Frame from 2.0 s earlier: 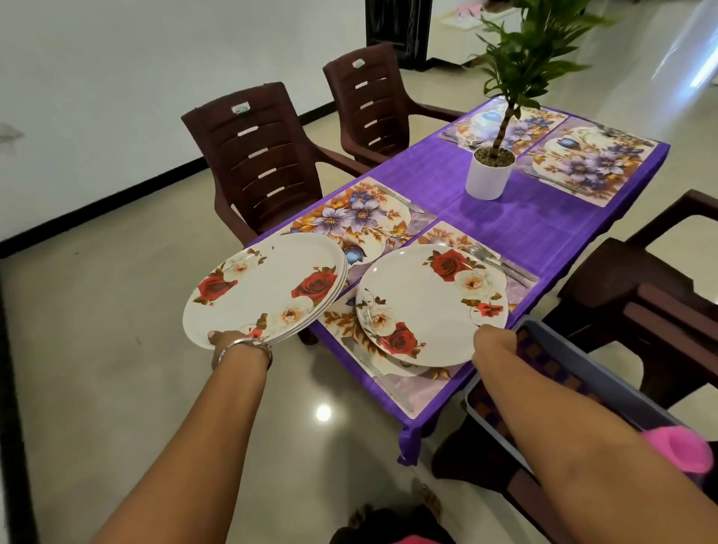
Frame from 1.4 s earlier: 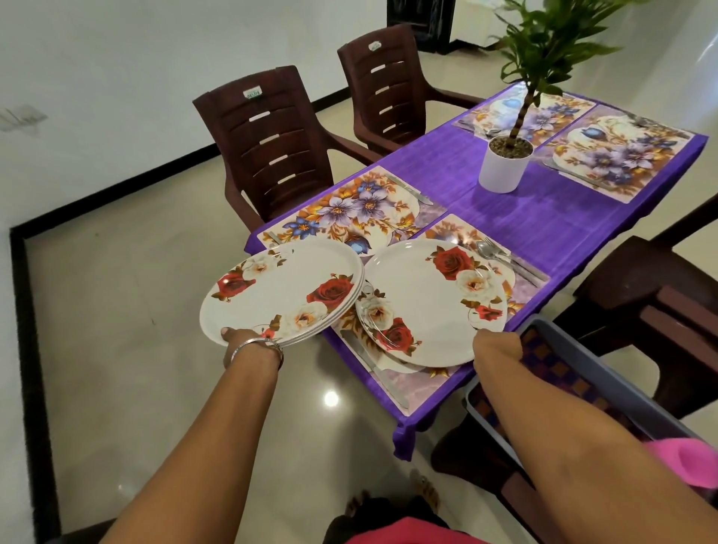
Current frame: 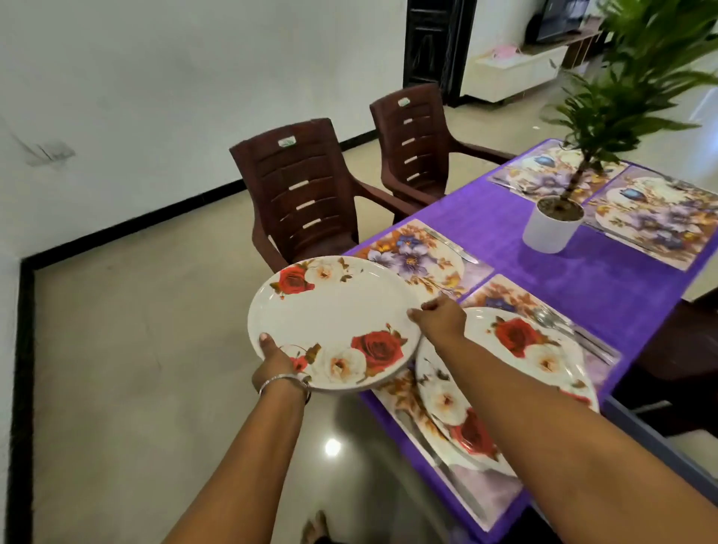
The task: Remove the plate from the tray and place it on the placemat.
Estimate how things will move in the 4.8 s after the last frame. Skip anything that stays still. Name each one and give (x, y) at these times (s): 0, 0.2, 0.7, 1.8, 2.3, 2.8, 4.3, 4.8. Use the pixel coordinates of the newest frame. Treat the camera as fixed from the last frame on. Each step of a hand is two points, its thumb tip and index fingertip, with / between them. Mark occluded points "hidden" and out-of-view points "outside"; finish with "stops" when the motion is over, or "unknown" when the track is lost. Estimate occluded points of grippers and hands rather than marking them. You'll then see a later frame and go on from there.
white rose-patterned plate: (334, 322) (316, 303) (371, 281) (395, 282) (399, 279) hidden hidden hidden
white rose-patterned plate: hidden hidden (275, 275) (257, 256) (274, 258) (416, 279) hidden hidden
left hand: (266, 328)/(289, 351) (233, 295)/(255, 320) (240, 271)/(247, 291) (213, 264)/(220, 281) (229, 264)/(237, 284) (356, 267)/(354, 292) unknown
right hand: (406, 308)/(421, 309) (381, 306)/(390, 310) (422, 299)/(438, 300) (420, 291)/(444, 298) (420, 283)/(441, 288) (498, 303)/(503, 300) unknown

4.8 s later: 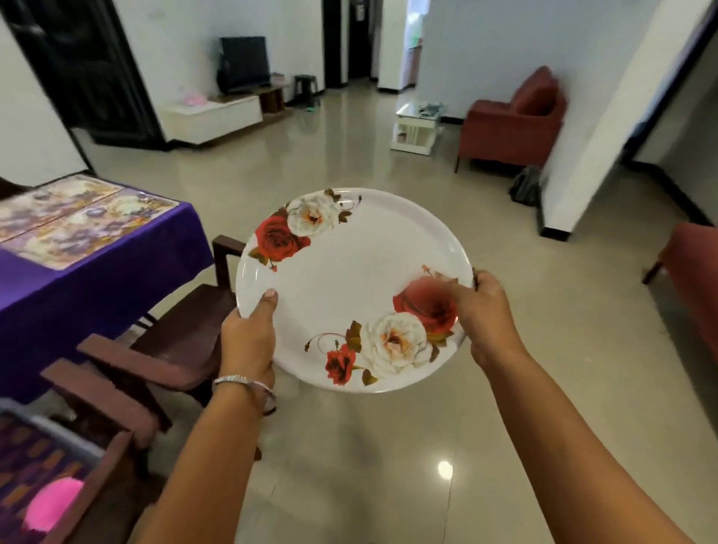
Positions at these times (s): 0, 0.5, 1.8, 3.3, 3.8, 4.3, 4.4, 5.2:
white rose-patterned plate: (355, 289) (320, 179) (211, 124) (45, 185) (51, 201) (49, 203) (49, 202) (47, 187)
white rose-patterned plate: hidden hidden (205, 134) (102, 226) (117, 235) (131, 243) (123, 227) (112, 222)
left hand: (272, 289)/(268, 287) (276, 174)/(269, 179) (184, 134)/(185, 135) (119, 184)/(128, 204) unknown
right hand: (443, 276)/(451, 267) (372, 159)/(379, 155) (213, 107)/(209, 109) (32, 162)/(29, 167) (40, 182)/(33, 184) (28, 183)/(24, 186) (29, 184)/(22, 185) (89, 204)/(72, 211)

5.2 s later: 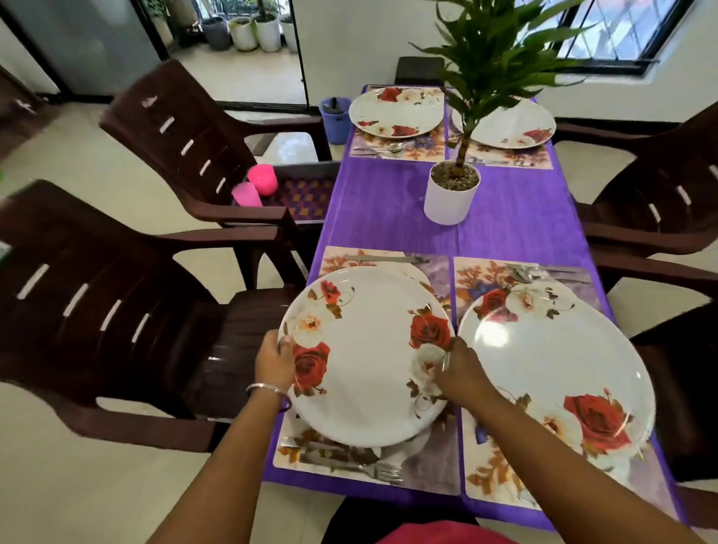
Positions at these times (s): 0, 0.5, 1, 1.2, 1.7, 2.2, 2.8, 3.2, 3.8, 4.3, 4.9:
white rose-patterned plate: (556, 372) (556, 372) (551, 370) (551, 373) (554, 375) (554, 375) (539, 372) stops
left hand: (284, 338)/(288, 345) (291, 344)/(295, 327) (373, 370)/(355, 313) (430, 432)/(431, 351) (431, 418)/(441, 355) (431, 417)/(441, 354) (405, 451)/(402, 419) outside outside outside outside
right hand: (436, 371)/(447, 348) (396, 381)/(421, 357) (452, 384)/(475, 354) (465, 390)/(489, 365) (482, 414)/(492, 375) (485, 418)/(494, 375) (427, 443)/(437, 391) outside/(154, 531) outside outside outside

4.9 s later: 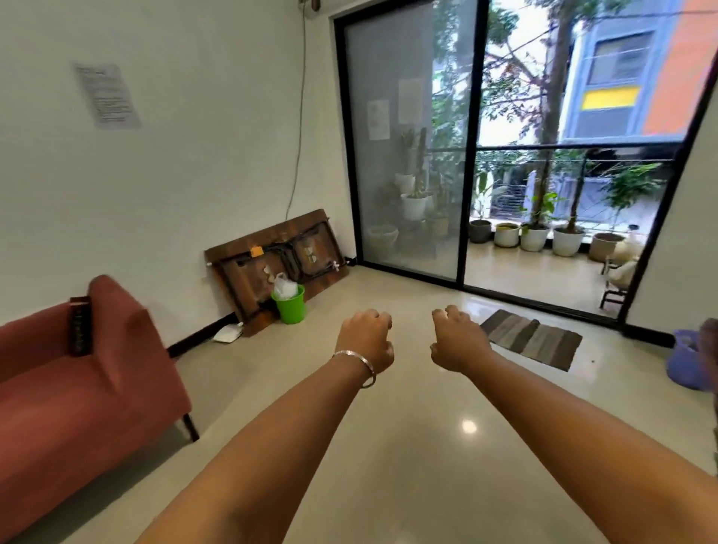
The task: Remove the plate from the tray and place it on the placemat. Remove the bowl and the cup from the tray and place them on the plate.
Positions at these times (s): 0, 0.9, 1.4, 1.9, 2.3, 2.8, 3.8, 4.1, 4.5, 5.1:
left hand: (388, 338)/(388, 323) (561, 242)/(562, 243) (632, 231)/(634, 234) outside outside outside outside outside outside outside
right hand: (436, 346)/(438, 321) (582, 256)/(591, 240) (659, 247)/(673, 242) outside outside outside outside outside outside outside

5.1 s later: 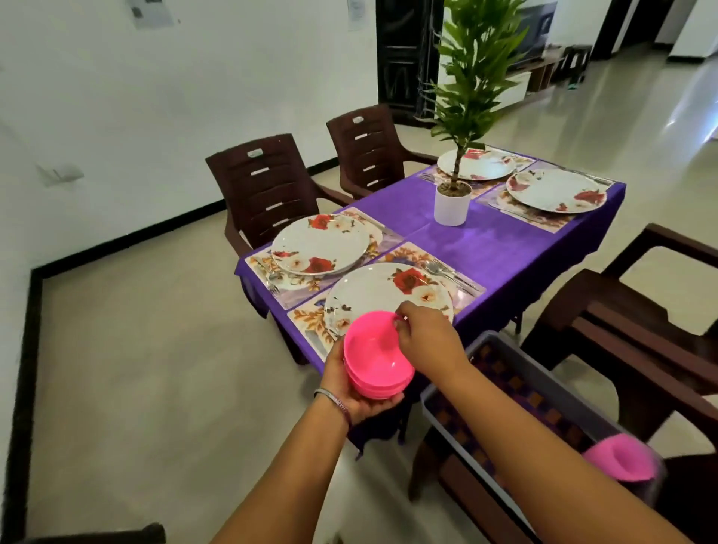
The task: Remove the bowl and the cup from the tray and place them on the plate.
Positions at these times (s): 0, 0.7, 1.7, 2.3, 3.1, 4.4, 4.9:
pink plastic bowl: (378, 350) (409, 273) stops
pink plastic bowl: hidden (328, 318) (325, 302) (290, 291) (323, 266) hidden hidden
pink plastic bowl: hidden hidden hidden hidden (241, 280) (93, 232) (80, 178)
left hand: (355, 331)/(390, 363) (302, 282)/(328, 305) (303, 265)/(325, 289) (257, 255)/(277, 274) (229, 261)/(250, 276) (70, 217)/(104, 228) (65, 168)/(90, 179)
right hand: (400, 316)/(397, 315) (419, 280)/(422, 283) (349, 258)/(355, 257) (285, 255)/(286, 255) (316, 258)/(322, 263) (95, 214)/(94, 216) (76, 160)/(78, 165)

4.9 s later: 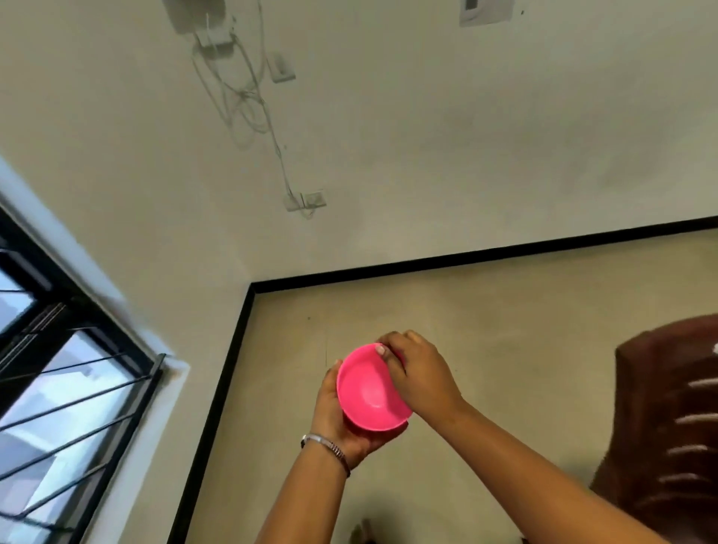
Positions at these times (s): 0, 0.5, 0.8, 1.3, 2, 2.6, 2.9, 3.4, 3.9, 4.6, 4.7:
pink plastic bowl: (375, 387) (447, 223) (551, 192) outside outside outside outside hidden hidden hidden hidden
left hand: (356, 361)/(388, 379) (439, 203)/(452, 225) (547, 176)/(552, 196) outside outside outside outside unknown
right hand: (383, 343)/(376, 342) (463, 202)/(460, 206) (573, 179)/(570, 185) outside outside outside outside unknown

